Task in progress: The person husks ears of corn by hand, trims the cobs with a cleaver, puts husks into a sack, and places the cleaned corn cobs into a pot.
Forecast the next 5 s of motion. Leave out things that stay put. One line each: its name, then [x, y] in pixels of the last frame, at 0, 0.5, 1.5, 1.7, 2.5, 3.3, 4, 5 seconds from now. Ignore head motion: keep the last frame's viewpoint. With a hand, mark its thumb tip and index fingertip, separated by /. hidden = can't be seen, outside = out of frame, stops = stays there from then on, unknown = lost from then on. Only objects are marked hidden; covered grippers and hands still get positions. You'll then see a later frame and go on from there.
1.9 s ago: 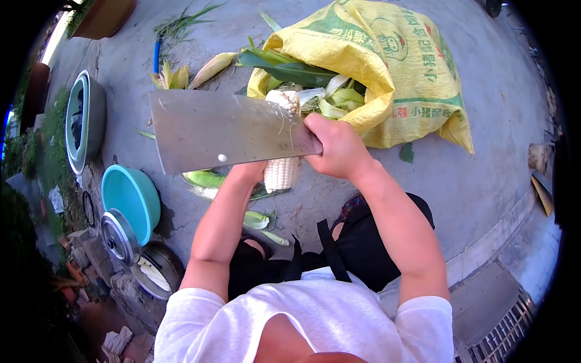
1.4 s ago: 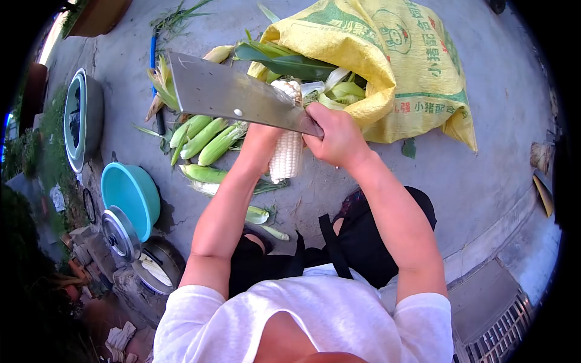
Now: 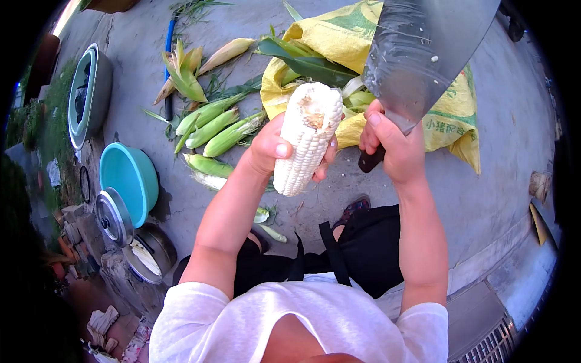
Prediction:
husked white corn cob: [307, 138] [305, 123] [302, 107] [302, 106] [307, 135] [300, 132] [289, 145] [285, 137]
steel cleaver with dark handle: [419, 64] [378, 62] [234, 177] [240, 165] [274, 83] [352, 48] [375, 40] [408, 48]
left hand: [286, 148]/[336, 119] [299, 120]/[324, 102] [244, 117]/[267, 107] [245, 117]/[267, 107] [311, 117]/[322, 116] [301, 114]/[314, 115] [274, 142]/[318, 124] [252, 146]/[329, 114]
right hand: [372, 113]/[369, 120] [352, 151]/[354, 145] [328, 176]/[337, 163] [325, 170]/[335, 157] [334, 134]/[338, 129] [350, 107]/[354, 109] [342, 90]/[357, 79] [353, 114]/[359, 104]

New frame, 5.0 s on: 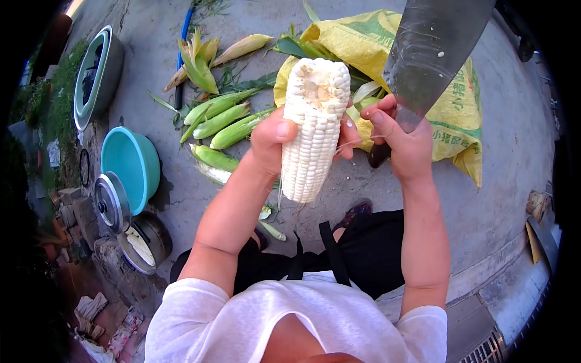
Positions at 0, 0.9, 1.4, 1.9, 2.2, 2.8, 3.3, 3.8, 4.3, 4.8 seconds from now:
husked white corn cob: [313, 127] [343, 106] [335, 111] [332, 117] [288, 80] [306, 80] [298, 74] [302, 82] stops
steel cleaver with dark handle: [428, 59] [432, 75] [453, 97] [454, 101] [465, 93] [502, 131] [255, 141] [233, 186] [233, 175] [235, 140]
left hand: [284, 130]/[354, 111] [322, 131]/[332, 88] [294, 121]/[321, 67] [298, 131]/[325, 61] [239, 105]/[287, 37] [269, 91]/[311, 45] [261, 67]/[305, 59] [273, 71]/[310, 65] [265, 74]/[306, 68] [269, 83]/[317, 81]
right hand: [373, 114]/[378, 106] [378, 102]/[372, 107] [373, 133]/[392, 116] [400, 133]/[394, 125] [460, 160]/[417, 164] [493, 206]/[478, 247] [347, 178]/[347, 156] [330, 178]/[334, 161] [327, 167]/[336, 162] [324, 155]/[331, 148]

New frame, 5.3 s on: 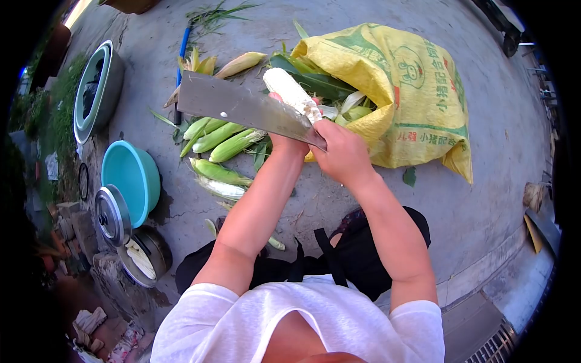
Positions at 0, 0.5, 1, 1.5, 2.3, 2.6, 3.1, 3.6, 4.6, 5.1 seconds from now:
husked white corn cob: [292, 95] [292, 101] [301, 91] [303, 86] [294, 82] [294, 81] [345, 98] [299, 90] [306, 112] [310, 97]
steel cleaver with dark handle: [250, 107] [335, 58] [345, 63] [362, 62] [363, 65] [370, 62] [375, 53] [374, 65] [316, 62] [242, 137]
left hand: [266, 96]/[294, 91] [273, 94]/[291, 86] [290, 88]/[298, 76] [285, 82]/[306, 75] [271, 79]/[296, 67] [283, 81]/[296, 66] [344, 126]/[315, 74] [313, 105]/[292, 71] [297, 115]/[321, 102] [296, 106]/[318, 105]
right hand: [313, 146]/[320, 136] [337, 117]/[346, 119] [327, 118]/[340, 112] [338, 107]/[347, 104] [343, 105]/[345, 109] [353, 101]/[348, 108] [365, 101]/[348, 110] [370, 104]/[346, 105] [351, 136]/[361, 109] [332, 161]/[332, 132]

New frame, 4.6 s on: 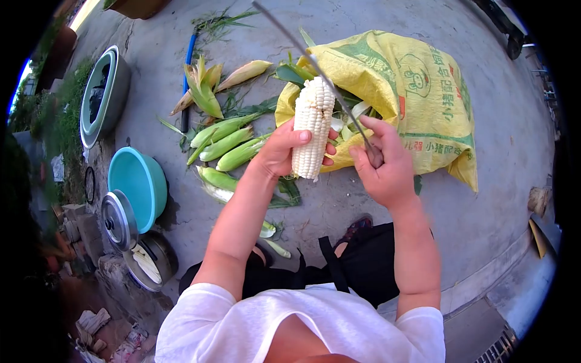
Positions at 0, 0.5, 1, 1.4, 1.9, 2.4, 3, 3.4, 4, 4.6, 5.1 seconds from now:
husked white corn cob: [312, 127] [316, 112] [312, 114] [311, 110] [315, 129] [319, 129] [314, 148] [308, 124] [290, 106] [312, 148] [299, 114]
steel cleaver with dark handle: [322, 77] [249, 154] [247, 156] [248, 146] [298, 92] [298, 92] [288, 107] [363, 76] [364, 78] [362, 69] [353, 69]
left hand: [304, 131]/[328, 116] [302, 121]/[325, 119] [289, 126]/[299, 118] [310, 132]/[313, 126] [324, 145]/[321, 125] [328, 135]/[329, 129] [332, 132]/[327, 125] [315, 126]/[318, 119] [318, 134]/[306, 86] [293, 127]/[315, 117] [285, 100]/[316, 101]
right hand: [357, 152]/[367, 126] [338, 177]/[339, 150] [332, 170]/[332, 145] [329, 161]/[331, 138] [329, 157]/[334, 136] [333, 143]/[338, 133] [335, 143]/[340, 134] [355, 123]/[360, 118] [356, 113]/[350, 119] [358, 103]/[356, 111] [352, 136]/[352, 122]

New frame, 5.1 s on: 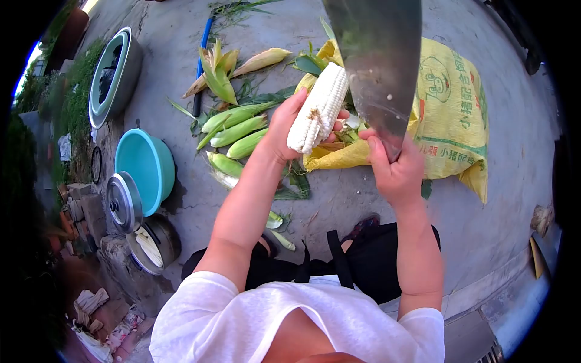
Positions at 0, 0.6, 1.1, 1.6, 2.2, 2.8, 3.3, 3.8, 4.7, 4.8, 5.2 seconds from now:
husked white corn cob: [319, 108] [331, 100] [324, 96] [321, 97] [318, 96] [320, 99] [337, 102] [330, 100] [318, 84] [325, 109] [327, 102]
steel cleaver with dark handle: [381, 68] [272, 139] [268, 125] [268, 124] [285, 97] [346, 62] [290, 96] [281, 96] [288, 94] [314, 67] [397, 73]
left hand: [305, 92]/[338, 96] [309, 85]/[345, 96] [299, 85]/[335, 98] [304, 87]/[329, 93] [301, 83]/[319, 87] [306, 87]/[325, 88] [315, 85]/[345, 93] [310, 87]/[334, 92] [307, 87]/[319, 87] [308, 88]/[320, 86] [303, 88]/[334, 88]
right hand: [374, 138]/[376, 123] [346, 176]/[345, 148] [336, 173]/[336, 145] [334, 163]/[332, 140] [334, 150]/[337, 132] [361, 128]/[365, 122] [351, 157]/[353, 138] [343, 150]/[344, 129] [346, 131]/[348, 117] [356, 120]/[361, 113] [382, 126]/[378, 127]

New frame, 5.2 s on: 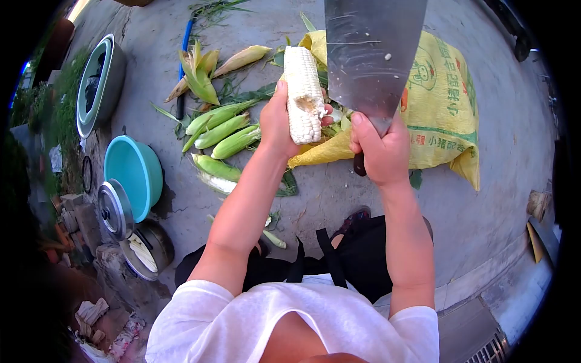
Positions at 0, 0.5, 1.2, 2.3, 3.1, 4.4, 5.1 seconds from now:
husked white corn cob: [303, 95] [314, 104] [300, 80] [309, 106] [315, 111] [311, 115] [305, 112]
steel cleaver with dark handle: [372, 59] [434, 80] [395, 67] [260, 110] [262, 108] [329, 53] [358, 52]
left hand: [278, 83]/[310, 81] [284, 82]/[333, 80] [298, 102]/[297, 56] [298, 105]/[314, 101] [316, 126]/[316, 115] [321, 118]/[319, 109] [321, 128]/[300, 95]
right hand: [359, 116]/[355, 117] [400, 142]/[395, 158] [389, 99]/[373, 103] [339, 149]/[338, 125] [330, 150]/[330, 124] [346, 110]/[351, 96] [340, 102]/[350, 96]

